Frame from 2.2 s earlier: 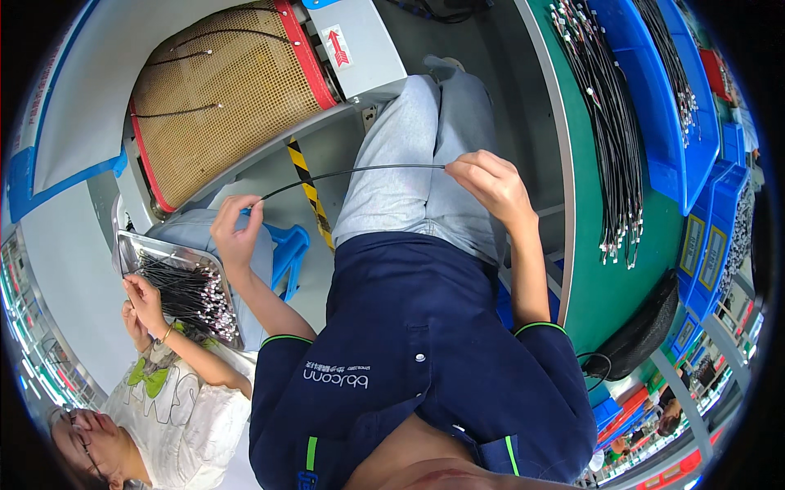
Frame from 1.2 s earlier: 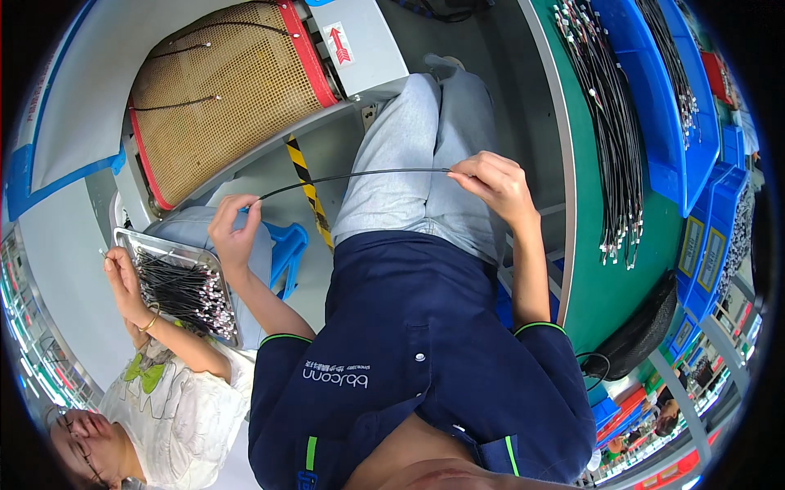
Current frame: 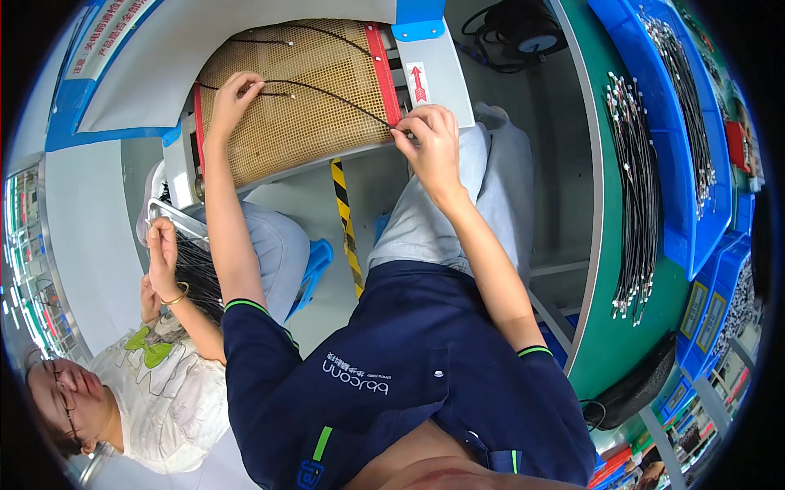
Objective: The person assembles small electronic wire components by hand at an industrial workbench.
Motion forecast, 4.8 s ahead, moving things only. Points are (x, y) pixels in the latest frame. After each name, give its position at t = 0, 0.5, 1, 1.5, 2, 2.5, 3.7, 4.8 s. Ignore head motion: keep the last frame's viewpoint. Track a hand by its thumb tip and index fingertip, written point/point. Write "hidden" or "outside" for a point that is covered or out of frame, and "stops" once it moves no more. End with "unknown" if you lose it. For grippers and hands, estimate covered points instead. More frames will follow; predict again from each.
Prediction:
black cable with white connectors: (334, 96) (359, 78) stops
black cable with white connectors: hidden hidden (646, 217) (636, 224) (504, 210) (500, 214) (473, 201) (440, 183)
left hand: (261, 85)/(259, 81) (254, 73)/(250, 60) (372, 178)/(376, 168) (376, 177)/(370, 150) (429, 208)/(428, 201) (438, 219)/(436, 206) (417, 198)/(418, 193) (331, 190)/(329, 185)
right hand: (397, 135)/(403, 129) (538, 139)/(551, 125) (643, 221)/(649, 222) (626, 225)/(633, 216) (466, 211)/(465, 202) (459, 214)/(457, 204) (474, 207)/(474, 199) (520, 201)/(526, 197)

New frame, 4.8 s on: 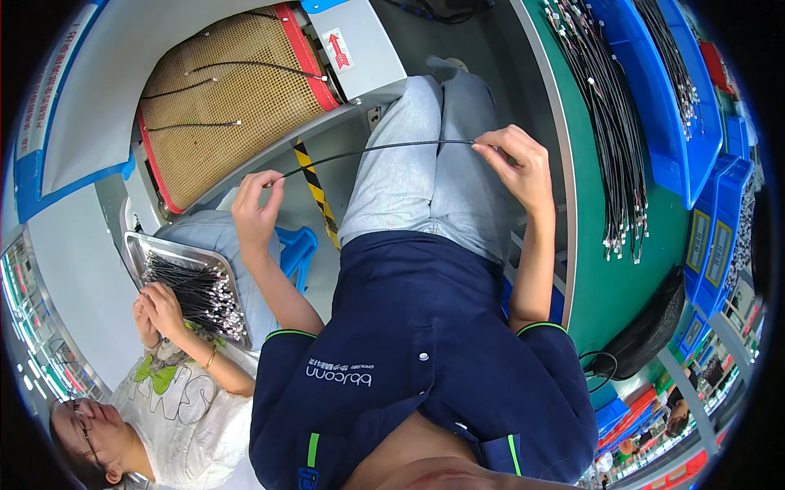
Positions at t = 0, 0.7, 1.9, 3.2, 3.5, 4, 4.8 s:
black cable with white connectors: (375, 147) (369, 151) (250, 77) stops
black cable with white connectors: hidden hidden hidden (429, 165) (444, 176) (447, 176) (450, 171)
left hand: (279, 181)/(275, 176) (276, 183)/(272, 177) (200, 112)/(194, 97) (348, 172)/(350, 164) (381, 179)/(382, 167) (391, 187)/(387, 174) (385, 177)/(386, 170)
right hand: (477, 148)/(482, 142) (475, 153)/(481, 150) (496, 106)/(504, 91) (434, 173)/(433, 163) (407, 180)/(404, 170) (403, 178)/(402, 170) (411, 175)/(414, 168)

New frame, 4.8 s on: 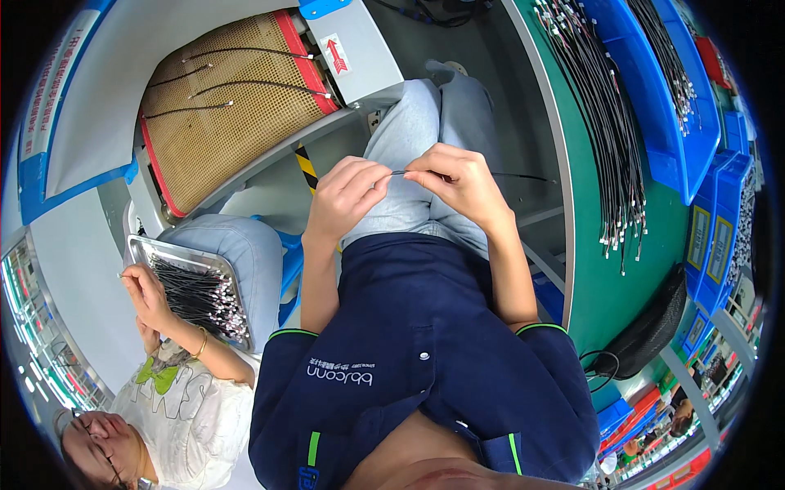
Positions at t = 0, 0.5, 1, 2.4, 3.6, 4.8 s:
black cable with white connectors: (448, 173) (410, 161) (378, 154) (259, 121) (254, 106) (254, 106)
black cable with white connectors: hidden hidden hidden hidden (626, 154) (449, 166)
left hand: (384, 180)/(385, 172) (321, 172)/(319, 167) (282, 180)/(279, 174) (198, 121)/(196, 117) (264, 139)/(257, 122) (353, 178)/(353, 169)
right hand: (410, 177)/(413, 170) (445, 168)/(444, 158) (469, 155)/(470, 148) (342, 132)/(347, 124) (612, 154)/(621, 155) (460, 176)/(458, 162)

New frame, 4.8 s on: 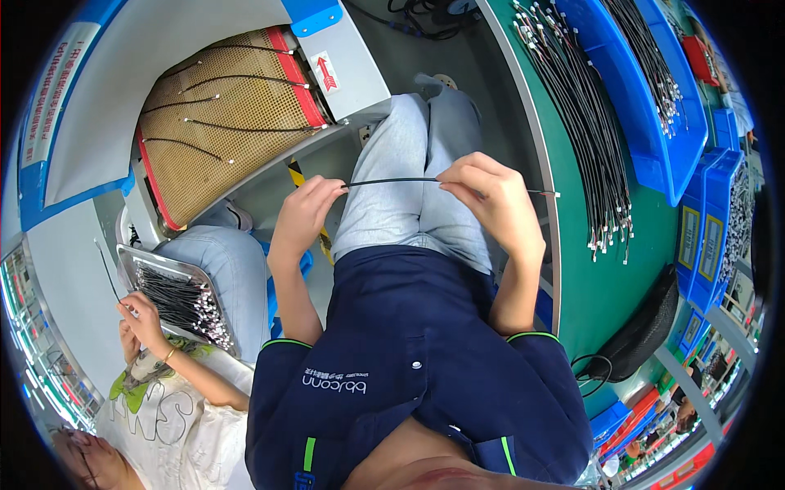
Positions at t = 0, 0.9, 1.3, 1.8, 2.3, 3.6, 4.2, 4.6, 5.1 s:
black cable with white connectors: (435, 180) (472, 188) (467, 186) (450, 186) (393, 168) (345, 173) (341, 172) (340, 177) (325, 170)
left hand: (343, 193)/(343, 185) (371, 206)/(367, 193) (365, 195)/(363, 187) (354, 189)/(351, 181) (296, 185)/(291, 178) (250, 203)/(245, 199) (246, 207)/(241, 202) (244, 208)/(239, 204) (234, 197)/(229, 194)
right hand: (446, 190)/(444, 176) (392, 198)/(387, 188) (395, 194)/(396, 184) (413, 189)/(416, 179) (436, 181)/(435, 166) (450, 167)/(455, 162) (445, 171)/(449, 164) (445, 167)/(448, 162) (424, 169)/(430, 163)

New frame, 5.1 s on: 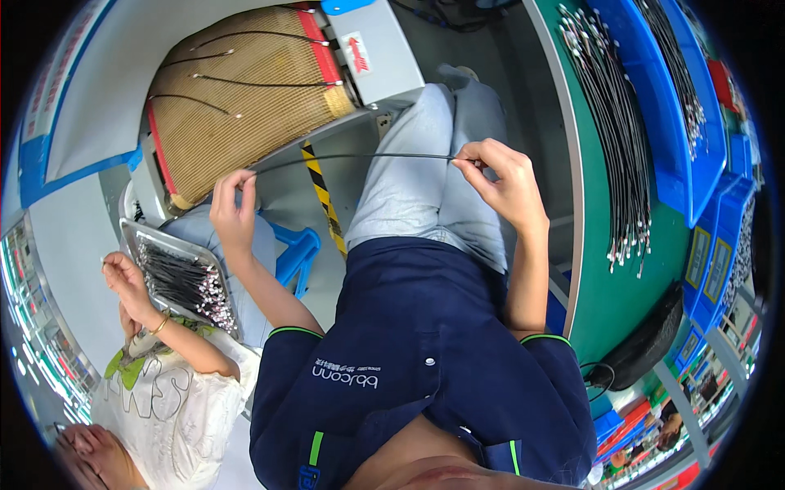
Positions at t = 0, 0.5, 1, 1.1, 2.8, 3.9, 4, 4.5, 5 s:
black cable with white connectors: (353, 154) (277, 103) (280, 84) stops
left hand: (250, 176)/(245, 172) (210, 98)/(207, 92) (130, 369)/(167, 370) (148, 421)/(180, 429) (343, 247)/(343, 237) (406, 193)/(404, 181) (404, 186)/(405, 178) (403, 188)/(403, 179) (396, 182)/(396, 175)
right hand: (455, 163)/(462, 157) (350, 129)/(359, 121) (435, 125)/(444, 98) (503, 115)/(510, 94) (464, 180)/(464, 167) (430, 183)/(426, 173) (428, 183)/(426, 172) (424, 185)/(423, 176) (430, 179)/(431, 173)

